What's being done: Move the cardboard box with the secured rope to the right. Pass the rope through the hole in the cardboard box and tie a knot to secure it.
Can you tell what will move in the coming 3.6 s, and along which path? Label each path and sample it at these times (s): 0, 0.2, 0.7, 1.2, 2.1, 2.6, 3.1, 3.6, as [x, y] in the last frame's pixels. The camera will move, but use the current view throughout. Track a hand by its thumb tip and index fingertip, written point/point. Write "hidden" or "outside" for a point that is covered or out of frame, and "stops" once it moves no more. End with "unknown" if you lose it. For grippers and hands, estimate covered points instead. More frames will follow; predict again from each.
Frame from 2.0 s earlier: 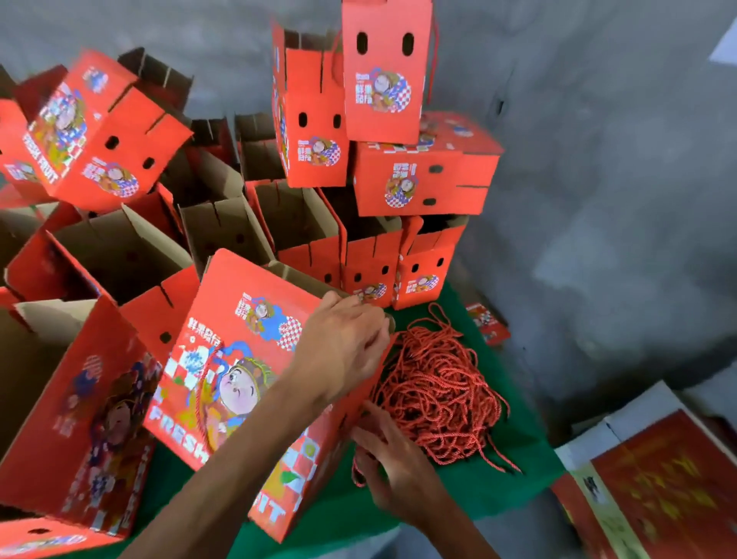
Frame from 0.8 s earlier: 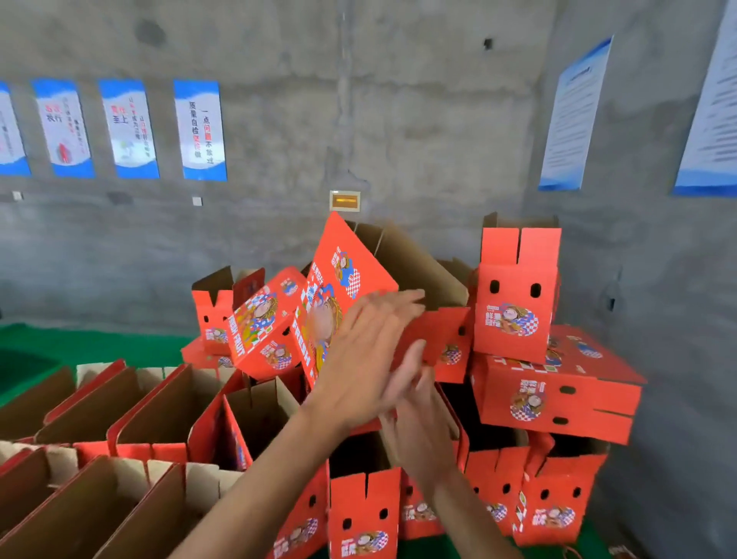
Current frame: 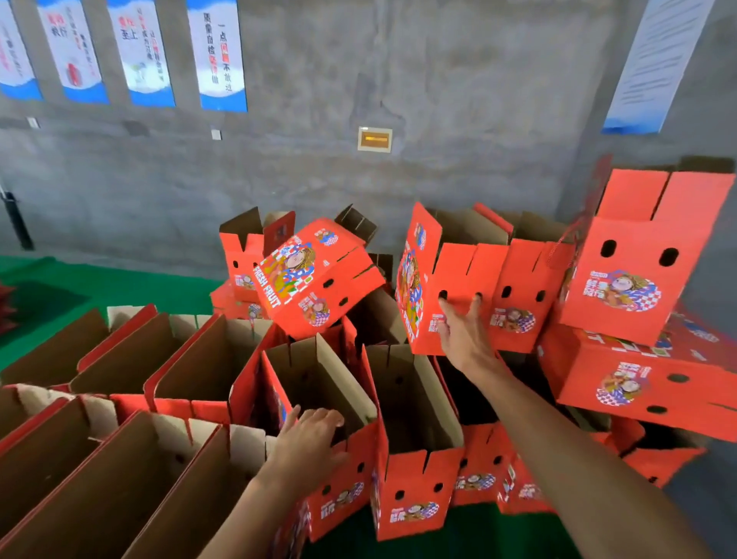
red cardboard fruit box: [412, 438] [412, 438] [418, 452] [438, 504] [453, 531] outside outside outside
red cardboard fruit box: [320, 426] [322, 430] [327, 440] [348, 461] [427, 527] stops
left hand: [353, 440]/[348, 411] [347, 436]/[353, 427] [340, 447]/[350, 439] [342, 441]/[357, 419] [491, 518]/[466, 513] outside [495, 536]/[482, 528] outside
right hand: [443, 323]/[445, 301] [450, 344]/[454, 323] [421, 479]/[415, 469] [429, 544]/[428, 545] outside outside outside outside

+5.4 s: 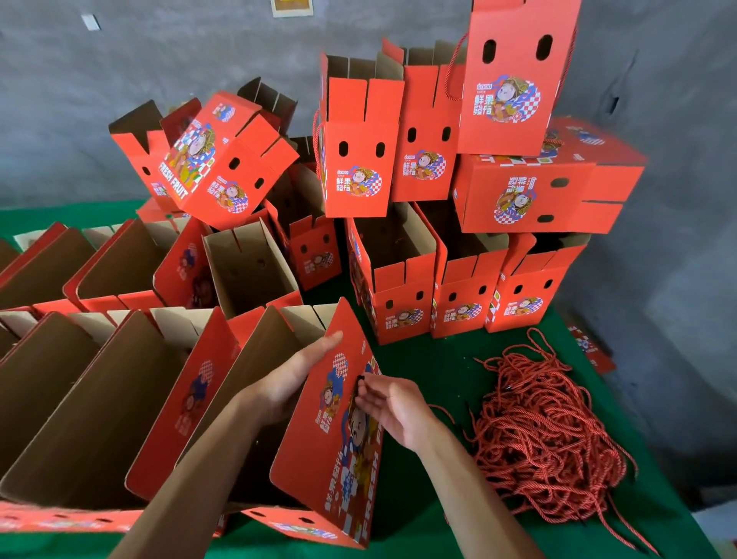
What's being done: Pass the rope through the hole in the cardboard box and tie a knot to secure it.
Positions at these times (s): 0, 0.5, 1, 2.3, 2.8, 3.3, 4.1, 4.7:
red cardboard fruit box: hidden hidden [319, 413] hidden hidden [298, 413] [310, 415] [307, 414]
red rope handle: [438, 410] [438, 409] [418, 408] [393, 445] [383, 438] [376, 436] [382, 425] [374, 418]
right hand: [361, 382]/[357, 381] [382, 400]/[389, 399] [454, 435]/[456, 445] [360, 455]/[349, 452] [350, 436]/[353, 430] [349, 438]/[351, 434] [370, 441]/[364, 445] [369, 445]/[379, 455]

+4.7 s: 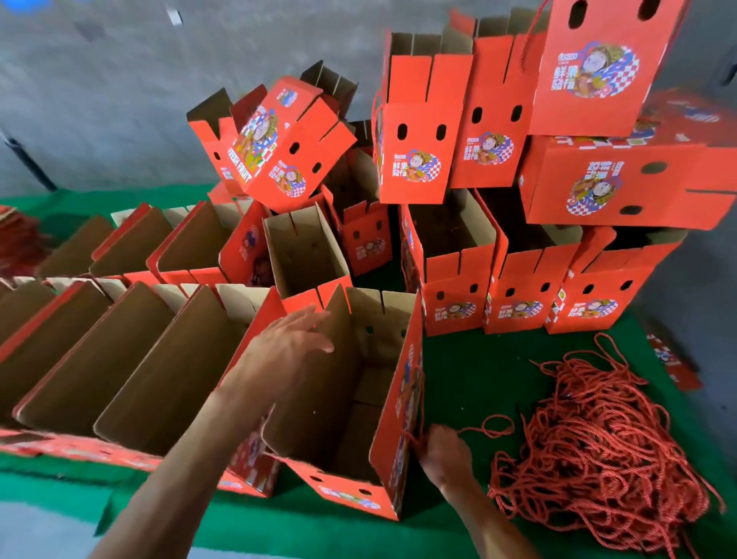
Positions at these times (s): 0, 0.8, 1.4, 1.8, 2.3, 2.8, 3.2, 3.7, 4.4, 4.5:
red cardboard fruit box: [351, 398] [436, 370] [389, 450] [362, 445] [335, 437] [338, 439] [343, 433] [331, 416] [338, 406] [340, 409]
red rope handle: [489, 429] [572, 437] [499, 509] [510, 453] [489, 432] [451, 438] [440, 441] [419, 456] [399, 433] [399, 432]
left hand: [303, 352]/[335, 344] [416, 350]/[424, 341] [436, 388]/[420, 389] [442, 411]/[432, 414] [384, 404]/[383, 389] [385, 383]/[378, 386] [408, 426]/[409, 419] [380, 377]/[387, 366] [392, 404]/[386, 428] [387, 429]/[382, 435]
right hand: [410, 435]/[420, 446] [572, 412]/[567, 412] [449, 418]/[445, 424] [435, 418]/[427, 424] [413, 411]/[407, 412] [497, 414]/[497, 441] [477, 408]/[491, 434] [406, 432]/[402, 426] [390, 440]/[385, 450] [390, 442]/[385, 447]

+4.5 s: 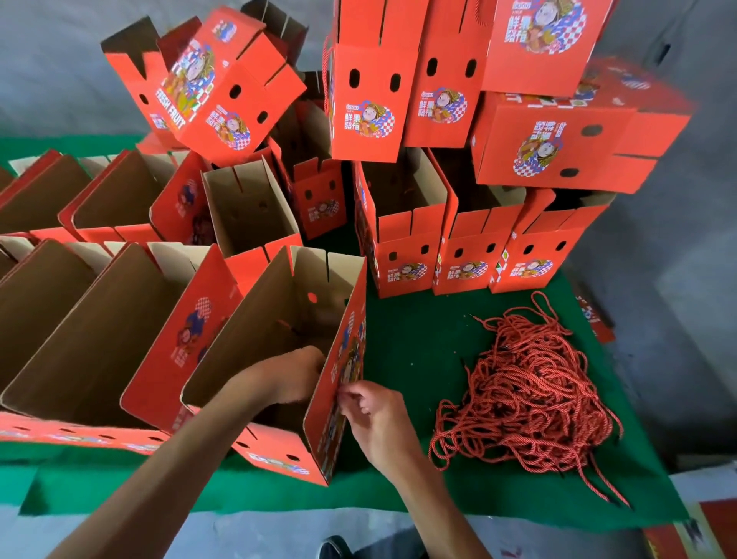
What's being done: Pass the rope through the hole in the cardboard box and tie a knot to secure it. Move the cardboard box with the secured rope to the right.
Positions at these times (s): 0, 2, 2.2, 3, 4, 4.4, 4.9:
red cardboard fruit box: [290, 367] hidden hidden [410, 122] [412, 107] [406, 104] [406, 100]
red cardboard fruit box: [252, 213] [252, 213] [252, 213] [252, 213] [252, 213] [250, 230] [286, 318]
red rope handle: [350, 386] hidden hidden hidden hidden [464, 120] [464, 120]
red rope handle: hidden hidden hidden hidden [481, 305] [391, 321] [404, 327]

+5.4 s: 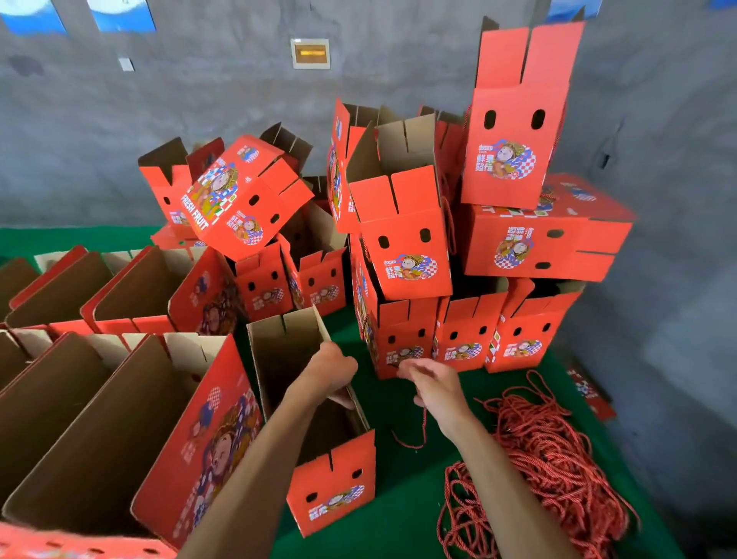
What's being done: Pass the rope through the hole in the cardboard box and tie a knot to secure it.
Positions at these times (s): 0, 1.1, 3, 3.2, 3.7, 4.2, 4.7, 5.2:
red cardboard fruit box: [313, 421] [319, 447] [309, 449] [308, 449] [322, 442] [322, 440] [324, 438] [318, 434]
red rope handle: [421, 436] [405, 468] [401, 477] [406, 490] [396, 480] [400, 478] [404, 470] [389, 481]
left hand: [347, 369]/[349, 368] [379, 373]/[377, 394] [362, 367]/[387, 412] [374, 415]/[372, 424] [388, 419]/[389, 419] [372, 382]/[382, 415] [382, 434]/[377, 446] [357, 419]/[353, 429]
right hand: [404, 366]/[399, 362] [388, 408]/[384, 416] [382, 407]/[377, 423] [392, 411]/[384, 422] [401, 443]/[408, 441] [415, 469]/[425, 463] [419, 445]/[418, 450] [376, 461]/[373, 464]

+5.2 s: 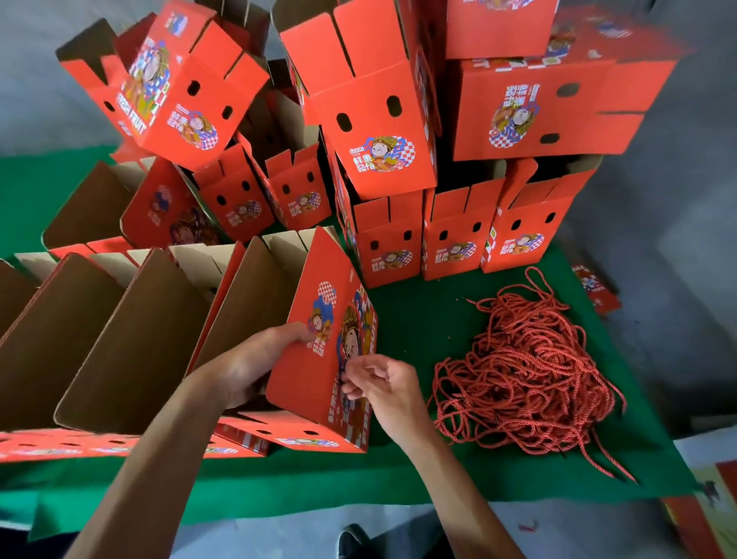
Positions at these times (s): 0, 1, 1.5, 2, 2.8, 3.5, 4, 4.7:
red cardboard fruit box: [297, 346] [296, 347] [306, 348] [313, 355] [322, 341] [320, 345] [306, 353] [302, 346]
red rope handle: [364, 386] [361, 401] [368, 363] hidden hidden hidden hidden hidden
left hand: [320, 330]/[324, 339] [331, 322]/[337, 340] [335, 371]/[334, 369] [333, 353]/[325, 344] [374, 323]/[360, 325] [378, 290]/[377, 307] [375, 291]/[372, 308] [363, 264]/[373, 299]
right hand: [350, 368]/[346, 371] [350, 376]/[347, 375] [364, 373]/[362, 381] [352, 314]/[356, 305] [449, 258]/[442, 253] [432, 374]/[439, 379] [383, 316]/[379, 321] [378, 311]/[379, 313]

